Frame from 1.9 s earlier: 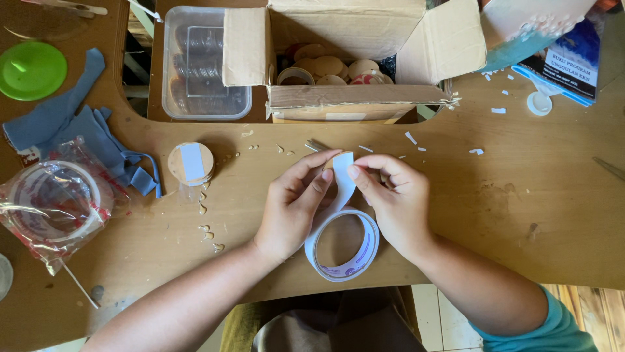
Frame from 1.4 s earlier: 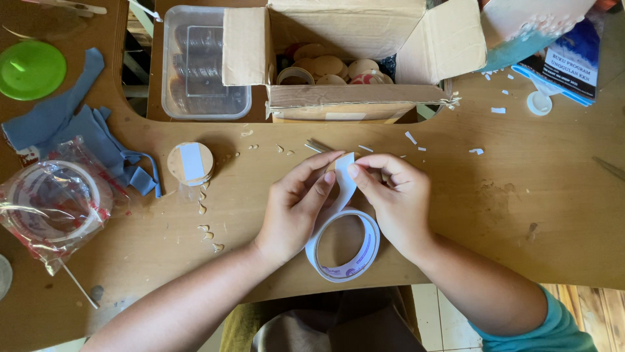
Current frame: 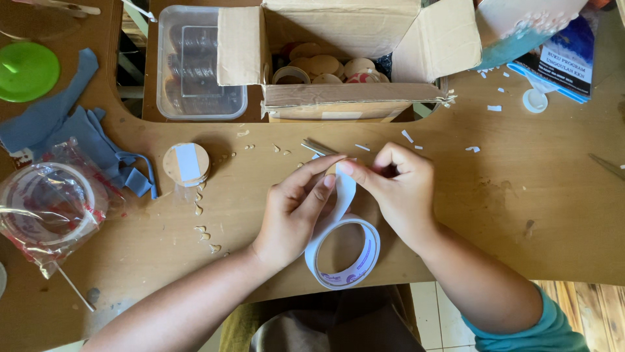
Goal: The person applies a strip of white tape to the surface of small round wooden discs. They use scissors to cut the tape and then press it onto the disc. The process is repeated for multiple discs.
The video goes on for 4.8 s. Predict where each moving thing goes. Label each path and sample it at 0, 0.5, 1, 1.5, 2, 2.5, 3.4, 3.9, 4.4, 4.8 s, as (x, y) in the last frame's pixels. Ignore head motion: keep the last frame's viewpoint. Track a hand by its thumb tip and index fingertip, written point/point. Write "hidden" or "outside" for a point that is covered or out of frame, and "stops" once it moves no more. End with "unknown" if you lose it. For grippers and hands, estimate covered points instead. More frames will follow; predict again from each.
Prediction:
small round wooden disc: (339, 174) (342, 173) (347, 164) (347, 168) stops
left hand: (328, 180)/(344, 159) (337, 183)/(338, 151) (354, 190)/(352, 195) (360, 193)/(356, 203) (360, 192)/(356, 204) (357, 192)/(355, 204) (364, 193)/(358, 208) (357, 189)/(356, 199) (355, 190)/(351, 202) (349, 190)/(343, 202)
right hand: (347, 162)/(370, 175) (349, 159)/(353, 162) (359, 149)/(362, 157) (347, 155)/(358, 153) (347, 153)/(348, 163) (342, 163)/(346, 161) (347, 158)/(347, 167) (340, 171)/(343, 166) (345, 163)/(345, 164) (337, 181)/(342, 162)

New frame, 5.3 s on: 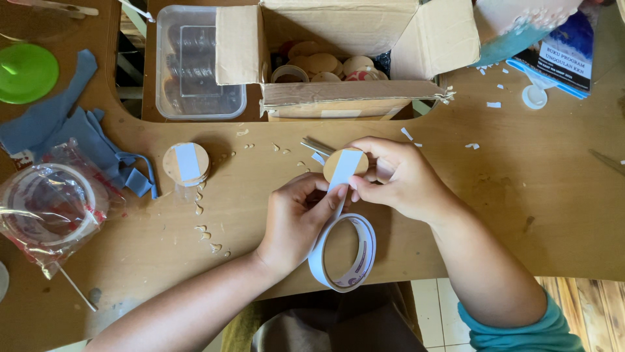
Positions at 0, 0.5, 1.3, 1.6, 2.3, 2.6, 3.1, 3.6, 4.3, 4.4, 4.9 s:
roll of white tape: (343, 252) (345, 251) (360, 241) (348, 247) (350, 255) (353, 257) (354, 258) (364, 261) (349, 261) stops
small round wooden disc: (346, 166) (347, 168) (357, 155) (358, 162) (361, 159) (360, 155) (364, 157) (349, 153) (346, 152) (346, 152) (352, 156)
left hand: (343, 187)/(341, 201) (346, 193)/(345, 198) (354, 204)/(353, 174) (355, 200)/(355, 181) (358, 211)/(364, 172) (357, 211)/(364, 170) (358, 214)/(345, 166) (348, 208)/(354, 168) (339, 192)/(352, 156) stops
right hand: (353, 183)/(338, 157) (343, 177)/(344, 161) (348, 161)/(354, 154) (350, 163)/(355, 160) (356, 159)/(359, 155) (355, 155)/(360, 152) (360, 155)/(363, 152) (359, 158)/(344, 127) (353, 163)/(340, 130) (354, 163)/(341, 128) (345, 164)/(340, 133)

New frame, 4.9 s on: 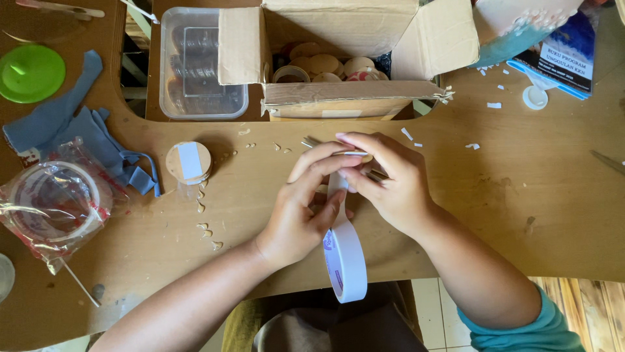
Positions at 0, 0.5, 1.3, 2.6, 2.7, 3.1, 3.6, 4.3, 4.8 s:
roll of white tape: (345, 260) (345, 261) (338, 265) (335, 267) (335, 266) (336, 267) (334, 270) (329, 273) (327, 274)
small round wooden disc: (353, 155) (350, 155) (349, 161) (343, 161) (344, 163) (345, 163) (345, 165) stops
metal scissors with gold handles: (374, 174) (374, 174) (370, 173) (420, 190) (432, 211) (421, 211) (414, 203) stops
left hand: (337, 189)/(353, 155) (334, 185)/(354, 158) (324, 182)/(353, 167) (311, 193)/(346, 170) (309, 191)/(346, 173) (318, 184)/(346, 173) (319, 187)/(345, 173) (321, 192)/(349, 175) (324, 193)/(348, 176)
right hand: (345, 163)/(341, 133) (353, 161)/(337, 133) (407, 195)/(398, 174) (444, 233)/(458, 233) (454, 243)/(468, 240) (445, 245)/(449, 233) (441, 236)/(448, 225) (447, 236)/(450, 226) (442, 231)/(450, 225)

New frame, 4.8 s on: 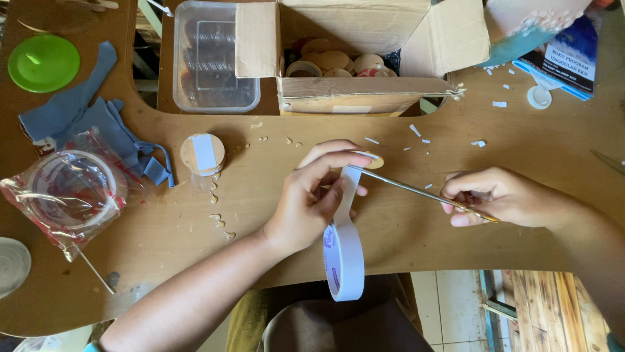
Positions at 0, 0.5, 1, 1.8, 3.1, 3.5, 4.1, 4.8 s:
roll of white tape: (344, 260) (342, 260) (338, 261) (334, 262) (323, 253) (324, 257) (331, 255) (346, 227)
small round wooden disc: (364, 157) (365, 158) (365, 157) (364, 151) (352, 132) (351, 131) (357, 136) (342, 137)
metal scissors with gold handles: (423, 194) (423, 194) (422, 194) (425, 197) (377, 174) (382, 177) stops
left hand: (340, 183)/(366, 165) (341, 184)/(368, 164) (343, 185)/(367, 165) (343, 185)/(367, 156) (340, 174)/(350, 129) (342, 173)/(348, 129) (338, 177)/(357, 136) (329, 149)/(338, 128)
right hand: (449, 223)/(458, 217) (451, 224)/(462, 217) (452, 224)/(468, 218) (449, 226)/(467, 220) (384, 218)/(383, 190) (340, 225)/(343, 224) (356, 225)/(358, 225) (369, 204)/(368, 202)

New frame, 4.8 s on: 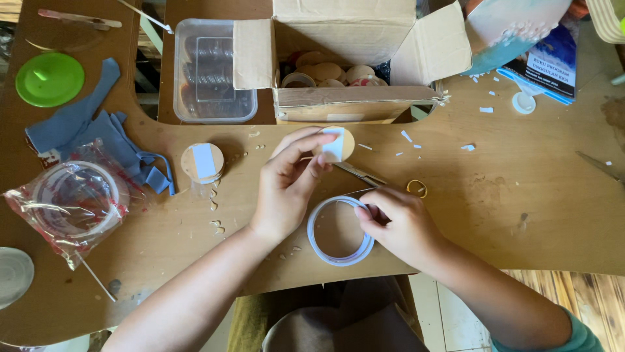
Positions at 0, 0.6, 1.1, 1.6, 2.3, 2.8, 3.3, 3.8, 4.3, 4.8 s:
small round wooden disc: (334, 144) (338, 153) (347, 155) (354, 164) (347, 159) (345, 157) (342, 156) (344, 157) (345, 159) (352, 164)
left hand: (322, 156)/(330, 135) (331, 162)/(320, 127) (333, 155)/(336, 148) (341, 163)/(343, 160) (331, 156)/(334, 155) (329, 154)/(333, 152) (328, 154)/(330, 152) (327, 155)/(331, 153) (332, 155)/(335, 152) (338, 163)/(341, 158)
right hand: (362, 208)/(362, 206) (374, 123)/(367, 115) (366, 139)/(358, 137) (346, 148)/(361, 144) (344, 150)/(355, 138) (344, 155)/(354, 137) (340, 161)/(351, 136) (333, 174)/(348, 139) (347, 178)/(353, 142) (348, 156)/(362, 149)

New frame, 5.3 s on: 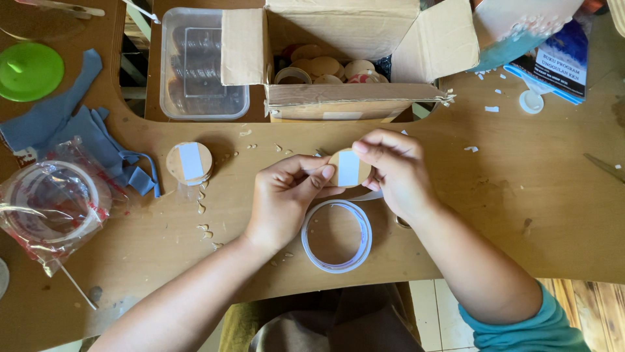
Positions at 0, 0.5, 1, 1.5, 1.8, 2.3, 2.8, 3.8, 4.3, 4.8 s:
small round wooden disc: (350, 167) (350, 170) (346, 165) (345, 167) (343, 167) (345, 165) (346, 166) (169, 159) (177, 164) (169, 162)
left hand: (332, 167)/(336, 157) (335, 171)/(337, 162) (326, 163)/(332, 159) (327, 163)/(331, 158) (326, 160)/(331, 153) (329, 163)/(332, 154) (329, 163)/(333, 154) (150, 159)/(159, 149) (162, 165)/(161, 152) (236, 175)/(239, 163)
right hand: (355, 146)/(355, 152) (351, 151)/(356, 158) (330, 177)/(352, 161) (348, 148)/(347, 162) (351, 145)/(347, 157) (363, 148)/(354, 153) (363, 150)/(355, 155) (379, 128)/(364, 138) stops

